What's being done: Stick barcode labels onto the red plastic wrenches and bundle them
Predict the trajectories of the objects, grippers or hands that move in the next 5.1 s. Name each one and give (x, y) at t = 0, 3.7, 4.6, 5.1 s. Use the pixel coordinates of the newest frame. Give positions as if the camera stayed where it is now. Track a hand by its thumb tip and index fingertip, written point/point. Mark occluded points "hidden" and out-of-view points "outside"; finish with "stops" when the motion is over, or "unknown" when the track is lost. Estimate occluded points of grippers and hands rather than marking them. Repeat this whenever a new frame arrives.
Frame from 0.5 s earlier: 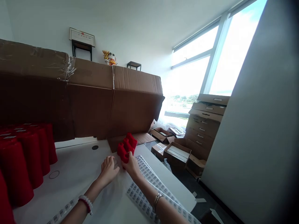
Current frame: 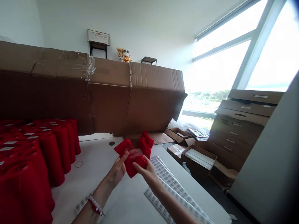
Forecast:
stack of red plastic wrenches: (132, 161) hidden hidden (111, 223)
right hand: (132, 162)/(132, 159) (111, 155)/(113, 150) unknown

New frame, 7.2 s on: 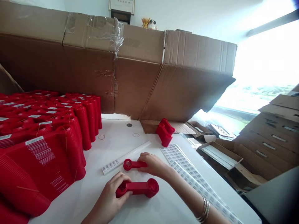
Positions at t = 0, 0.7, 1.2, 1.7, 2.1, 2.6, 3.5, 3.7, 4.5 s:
left hand: (130, 190)/(132, 186) (130, 192)/(127, 172) (130, 192)/(118, 161) (128, 193)/(121, 163) (128, 193)/(123, 165) (127, 190)/(123, 164) (130, 191)/(128, 169) (131, 191)/(128, 170) (130, 193)/(125, 165)
right hand: (139, 169)/(139, 165) (138, 193)/(138, 194) (144, 176)/(146, 178) unknown

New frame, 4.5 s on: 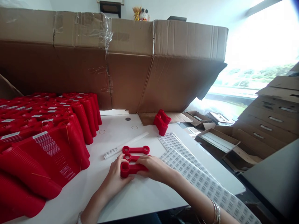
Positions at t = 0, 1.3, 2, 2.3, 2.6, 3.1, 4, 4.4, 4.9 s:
stack of red plastic wrenches: (135, 169) (136, 191) (139, 192) (139, 191) (143, 185) (144, 181) (142, 183) (139, 182) (139, 182)
left hand: (130, 175)/(125, 153) (116, 203)/(119, 169) (123, 179)/(123, 168) (123, 192)/(124, 178) (128, 187)/(130, 177) (125, 170)/(128, 172) (125, 189)/(129, 187) (123, 171)/(124, 166) (124, 167)/(126, 161)
right hand: (138, 171)/(139, 171) (137, 202)/(137, 188) (152, 156)/(150, 156) (153, 175)/(152, 174) (153, 184)/(152, 181) (155, 167)/(153, 172) (158, 182)/(154, 181) (157, 167)/(156, 168) (150, 163)/(150, 165)

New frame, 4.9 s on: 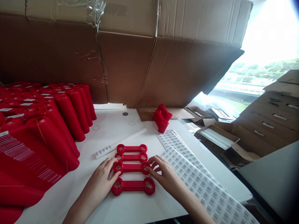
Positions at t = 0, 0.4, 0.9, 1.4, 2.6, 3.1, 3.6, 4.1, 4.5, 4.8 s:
stack of red plastic wrenches: (133, 186) (133, 186) (133, 186) (133, 186) (133, 177) stops
red plastic wrench: (132, 167) (130, 168) (130, 168) (130, 168) (129, 166) (130, 165) (130, 165) (130, 165) (130, 165) (127, 163)
left hand: (117, 169)/(119, 162) (115, 171)/(118, 166) (116, 163)/(118, 156) (118, 186)/(124, 184) (117, 167)/(118, 161) (123, 152)/(121, 147) (120, 148)/(117, 146) (120, 142)/(118, 137) (114, 150)/(113, 149) (116, 150)/(116, 150)
right hand: (146, 165)/(147, 167) (147, 164)/(145, 166) (145, 153)/(144, 156) (144, 157)/(144, 160) (149, 159)/(149, 160) (145, 148)/(146, 144) (143, 152)/(144, 150) (131, 146)/(131, 142) (134, 145)/(133, 145) (132, 164)/(128, 163)

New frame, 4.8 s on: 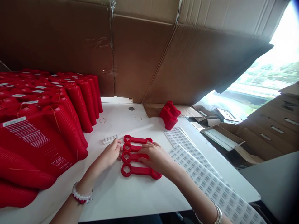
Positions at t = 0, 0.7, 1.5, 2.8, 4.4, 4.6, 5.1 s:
red plastic wrench: (138, 140) (138, 140) (138, 140) (138, 140) hidden (141, 126) (136, 119)
white barcode label backing strip: (122, 136) (122, 136) (122, 136) (173, 126) (196, 144) (184, 131) (163, 98)
left hand: (125, 144)/(124, 144) (127, 150)/(126, 147) (125, 163)/(119, 160) (140, 145)/(135, 147) unknown

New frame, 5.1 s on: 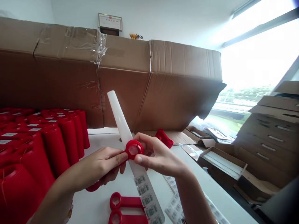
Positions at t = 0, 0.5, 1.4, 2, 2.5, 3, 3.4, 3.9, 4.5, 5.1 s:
red plastic wrench: (117, 166) (126, 136) (135, 129) (130, 130) (128, 132) (128, 133) (128, 132) (125, 132) (125, 129) (122, 133)
white barcode label backing strip: (135, 159) (140, 132) (153, 113) (150, 127) (149, 131) (148, 132) (148, 132) (141, 139) (144, 137) (142, 139)
small barcode label: hidden (138, 154) (132, 143) (128, 136) (127, 135) (126, 135) (126, 136) (124, 133) (127, 131) (124, 135)
left hand: (130, 151)/(121, 172) (126, 140)/(119, 132) (146, 159)/(147, 153) (126, 130)/(122, 139) (126, 129)/(122, 138) (124, 129)/(121, 135) (124, 128)/(121, 136) (124, 126)/(112, 130) (124, 132)/(87, 108) (116, 124)/(99, 115)
right hand: (130, 158)/(132, 152) (138, 124)/(142, 136) (143, 124)/(150, 132) (147, 123)/(148, 133) (147, 123)/(146, 135) (147, 125)/(146, 137) (146, 126)/(146, 138) (141, 126)/(141, 139) (144, 122)/(143, 133) (144, 123)/(142, 135)

